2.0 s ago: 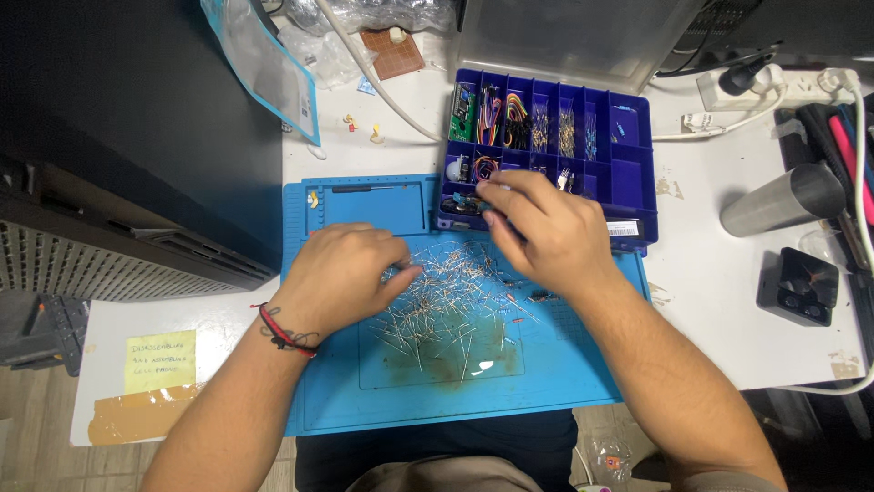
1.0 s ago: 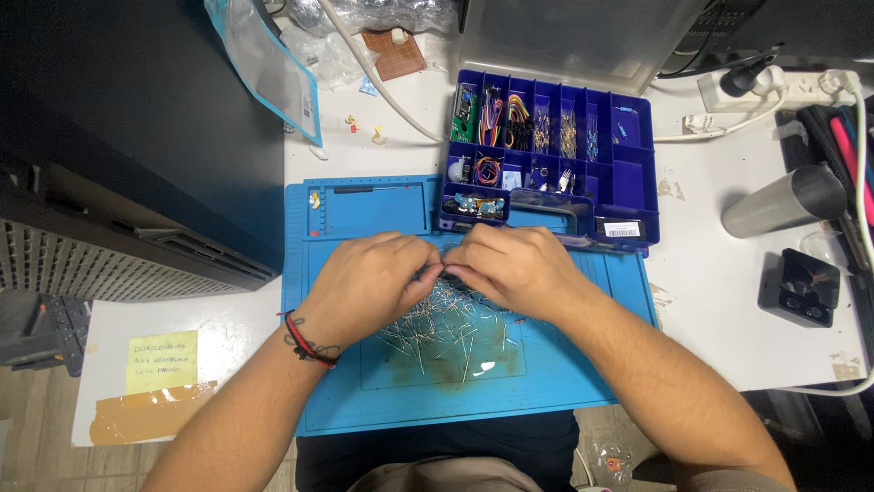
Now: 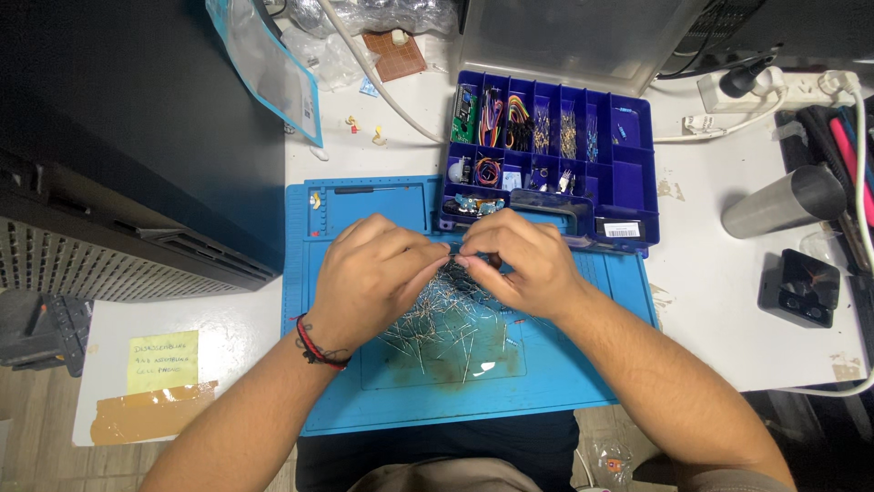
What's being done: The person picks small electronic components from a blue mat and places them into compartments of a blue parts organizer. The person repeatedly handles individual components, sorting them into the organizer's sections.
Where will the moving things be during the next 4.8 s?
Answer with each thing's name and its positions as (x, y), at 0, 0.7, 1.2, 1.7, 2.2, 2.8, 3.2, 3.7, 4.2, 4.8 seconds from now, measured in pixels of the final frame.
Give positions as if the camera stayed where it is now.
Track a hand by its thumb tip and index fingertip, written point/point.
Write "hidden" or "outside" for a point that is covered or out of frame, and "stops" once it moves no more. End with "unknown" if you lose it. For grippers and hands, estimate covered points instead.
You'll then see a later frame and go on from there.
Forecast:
left hand: (439, 257)/(448, 251) (433, 256)/(441, 256) (438, 262)/(445, 261) (442, 263)/(446, 258) (438, 257)/(445, 251) (442, 259)/(453, 257) (451, 265)/(450, 251) (454, 272)/(462, 269) (455, 272)/(462, 265) (447, 266)/(453, 266)

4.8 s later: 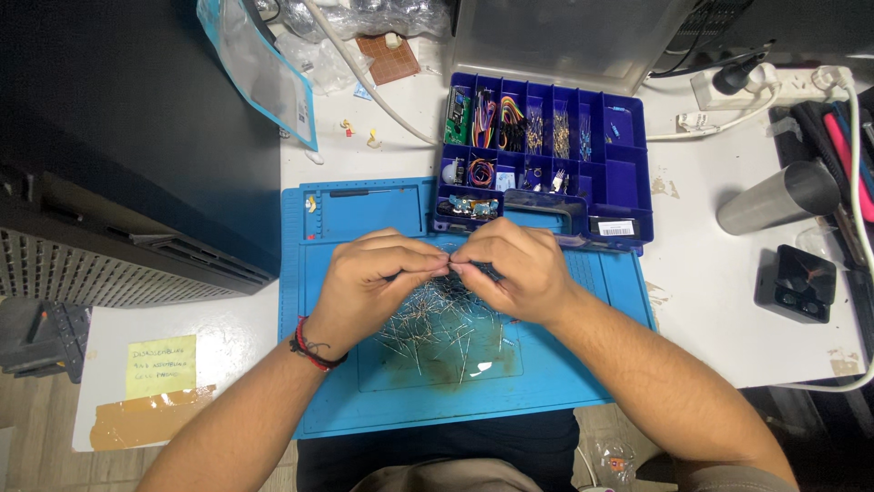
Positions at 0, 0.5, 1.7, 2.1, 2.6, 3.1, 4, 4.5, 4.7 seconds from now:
left hand: (440, 267)/(446, 267) (432, 253)/(435, 237) (430, 293)/(429, 275) (427, 283)/(426, 279) (438, 270)/(449, 267) (439, 265)/(447, 256) (437, 264)/(441, 259) stops
right hand: (456, 258)/(456, 259) (510, 189)/(510, 187) (505, 205)/(502, 202) (464, 254)/(462, 251) (453, 266)/(452, 265) (459, 261)/(455, 265) (455, 256)/(453, 262) stops

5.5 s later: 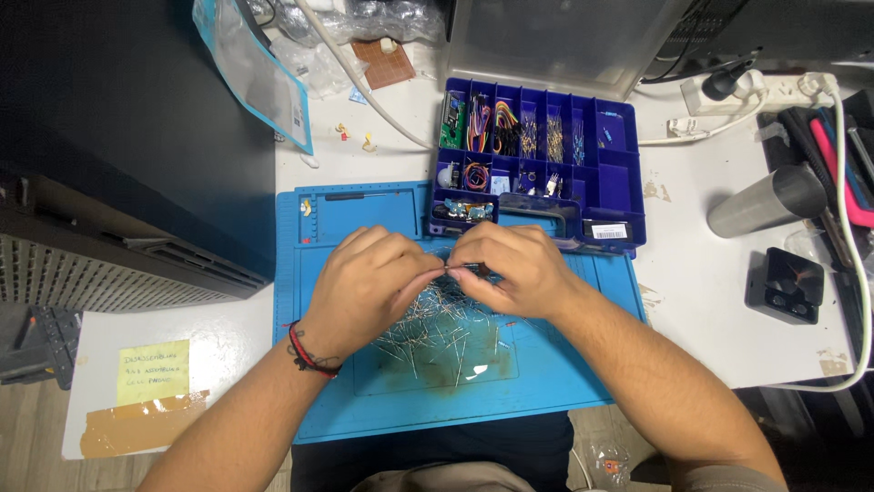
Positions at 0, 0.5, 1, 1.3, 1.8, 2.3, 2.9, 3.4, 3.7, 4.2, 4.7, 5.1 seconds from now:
small resistor with wire leads: (447, 268) (449, 269) (450, 275) (448, 275) (451, 269) (448, 264) (569, 133) hidden hidden hidden hidden hidden
left hand: (436, 268)/(442, 263) (440, 271)/(436, 266) (454, 282)/(438, 274) (448, 281)/(436, 279) (443, 271)/(450, 268) (436, 266)/(443, 255) (432, 259)/(439, 254) (433, 282)/(427, 270) (424, 297)/(422, 285) (432, 279)/(426, 281) (433, 270)/(438, 266) (440, 277)/(441, 257)
right hand: (451, 265)/(448, 267) (453, 264)/(455, 265) (455, 270)/(454, 273) (453, 270)/(454, 273) (456, 266)/(457, 268) (451, 261)/(454, 260) (567, 138)/(573, 127) (560, 156)/(559, 150) (487, 228)/(484, 225) (454, 275)/(455, 256) (442, 280)/(446, 268) (447, 269)/(449, 269)

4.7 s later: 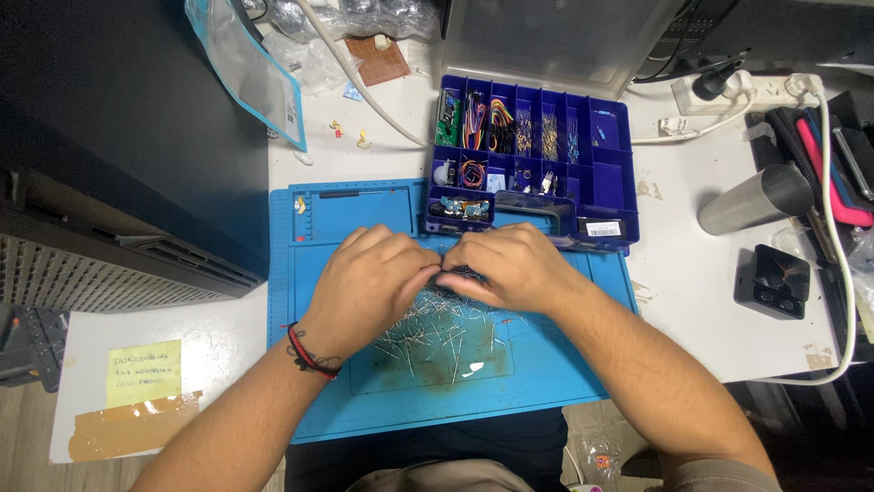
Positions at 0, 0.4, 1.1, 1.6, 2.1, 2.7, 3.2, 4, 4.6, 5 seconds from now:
left hand: (431, 267)/(436, 263) (438, 275)/(439, 254) (437, 262)/(444, 255) (436, 265)/(446, 261) (437, 266)/(447, 262) (435, 265)/(445, 261) (446, 277)/(444, 256) (443, 272)/(432, 266) (446, 276)/(449, 261) (433, 263)/(446, 260)
right hand: (440, 277)/(444, 266) (445, 266)/(447, 266) (456, 267)/(461, 270) (451, 268)/(458, 259) (452, 263)/(454, 266) (450, 264)/(454, 265) (451, 258)/(455, 260) (453, 265)/(457, 270) (454, 267)/(458, 272) (451, 255)/(452, 258)

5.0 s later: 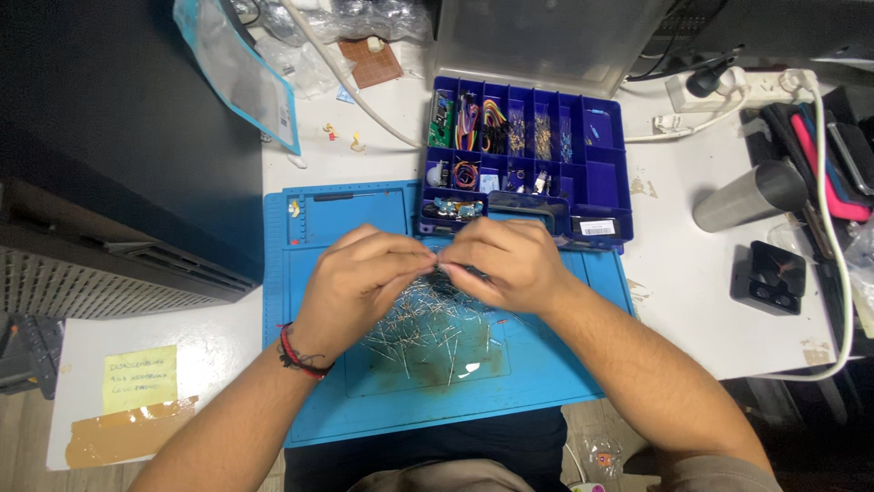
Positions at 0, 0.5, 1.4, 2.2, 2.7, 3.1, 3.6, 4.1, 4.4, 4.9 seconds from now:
small resistor with wire leads: (437, 260) (560, 126) hidden hidden hidden hidden hidden hidden hidden hidden
small resistor with wire leads: hidden hidden hidden (426, 259) (427, 258) (435, 256) (434, 262) (436, 267) (438, 276) (434, 266)
left hand: (425, 265)/(437, 262) (425, 261)/(429, 246) (411, 295)/(413, 283) (414, 257)/(415, 248) (414, 254)/(411, 244) (419, 258)/(422, 244) (424, 264)/(427, 264) (426, 268)/(432, 268) (433, 276)/(436, 277) (428, 270)/(432, 267)
right hand: (442, 257)/(443, 260) (558, 134)/(566, 125) (462, 247)/(460, 241) (436, 267)/(444, 253) (433, 263)/(432, 254) (445, 253)/(443, 256) (442, 258)/(442, 255) (443, 257)/(441, 267) (441, 271)/(444, 278) (437, 265)/(437, 263)

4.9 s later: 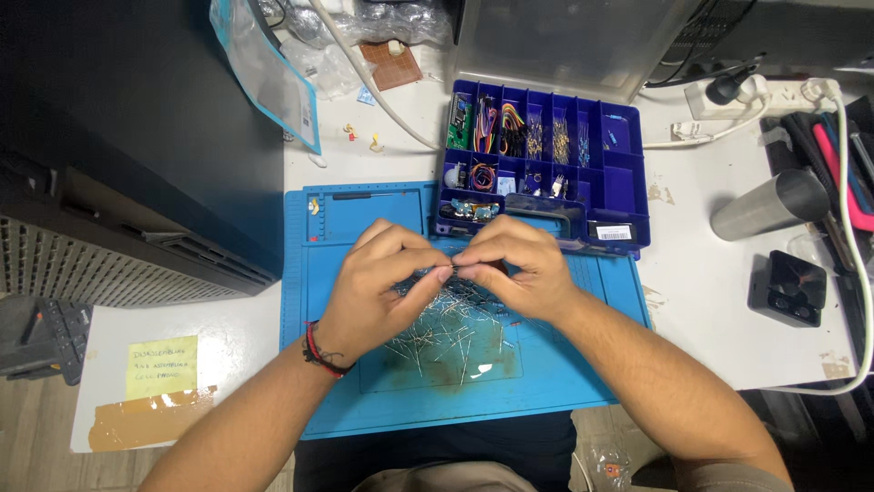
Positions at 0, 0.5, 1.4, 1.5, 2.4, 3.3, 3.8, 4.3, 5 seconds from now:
small resistor with wire leads: (453, 265) (453, 266) (454, 263) (466, 250) hidden hidden hidden hidden hidden
left hand: (447, 269)/(452, 266) (446, 267)/(455, 265) (440, 262)/(446, 259) (439, 261)/(444, 244) (429, 265)/(433, 254) (413, 260)/(407, 262) (437, 264)/(439, 263) (443, 269)/(446, 267) (436, 259)/(447, 257)
right hand: (456, 264)/(456, 262) (457, 261)/(456, 266) (465, 262)/(459, 265) (479, 252)/(466, 251) (579, 140)/(582, 119) (487, 228)/(482, 226) (451, 269)/(452, 257) (458, 269)/(458, 266) (462, 251)/(463, 259)

